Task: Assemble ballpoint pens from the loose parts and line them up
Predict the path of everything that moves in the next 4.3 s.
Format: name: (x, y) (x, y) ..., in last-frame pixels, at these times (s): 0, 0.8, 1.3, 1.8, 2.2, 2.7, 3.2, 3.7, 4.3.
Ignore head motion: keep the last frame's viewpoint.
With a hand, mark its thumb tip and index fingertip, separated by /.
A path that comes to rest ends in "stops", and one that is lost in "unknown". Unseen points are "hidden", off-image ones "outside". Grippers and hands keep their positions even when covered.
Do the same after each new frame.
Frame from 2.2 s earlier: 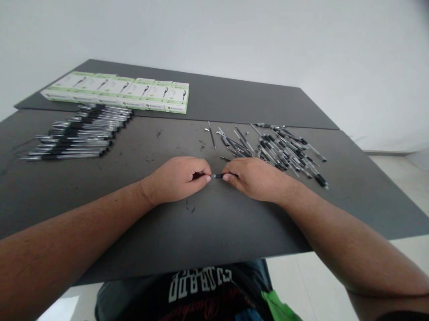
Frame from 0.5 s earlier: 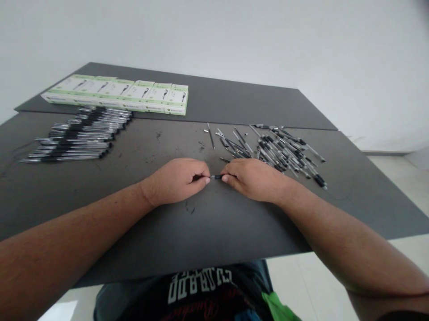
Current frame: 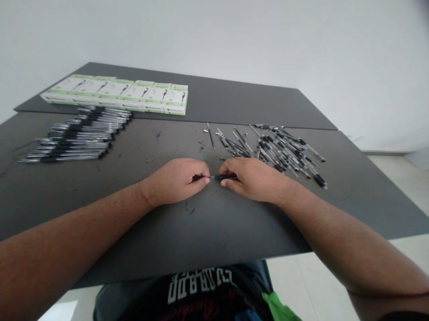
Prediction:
ballpoint pen with black grip: (223, 177) (221, 178) (221, 178) (222, 178) (221, 178) (226, 167) (247, 134) (241, 141) (233, 150)
small silver pen tip cone: (211, 177) (211, 179) (211, 179) (211, 179) (211, 179) (222, 175) (232, 171) (235, 172) hidden
left hand: (207, 180)/(204, 183) (207, 181)/(205, 183) (207, 181)/(205, 183) (207, 181)/(205, 183) (207, 181)/(204, 183) (209, 181)/(210, 168) (213, 177)/(218, 172) (223, 182)/(238, 179) (211, 178)/(212, 180)
right hand: (224, 181)/(221, 178) (224, 180)/(224, 181) (223, 181)/(220, 179) (223, 181)/(222, 181) (223, 181)/(222, 182) (228, 170)/(226, 171) (247, 137)/(248, 142) (242, 143)/(242, 148) (236, 153)/(236, 154)

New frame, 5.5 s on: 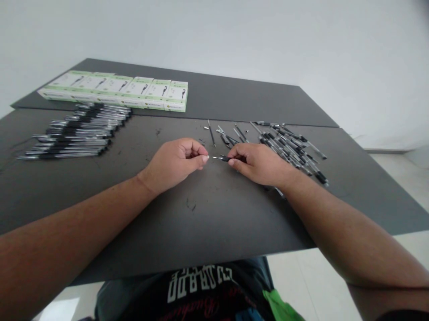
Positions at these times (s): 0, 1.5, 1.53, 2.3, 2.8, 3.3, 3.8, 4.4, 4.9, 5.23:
ballpoint pen with black grip: (227, 159) (224, 169) stops
small silver pen tip cone: (208, 157) (214, 168) stops
left hand: (207, 158)/(204, 158) (212, 171)/(214, 162) (212, 170)/(213, 163) (211, 171)/(211, 171) (211, 172)/(210, 172) (210, 173)/(210, 173) (210, 174)/(210, 175) (211, 173)/(210, 173) (210, 175)/(212, 170) (211, 172)/(211, 172)
right hand: (230, 163)/(229, 161) (226, 175)/(224, 170) (226, 174)/(224, 170) (224, 173)/(223, 174) (225, 175)/(224, 172) (225, 175)/(224, 175) (224, 175)/(222, 175) (226, 176)/(226, 175) (226, 171)/(223, 172) (228, 175)/(226, 171)

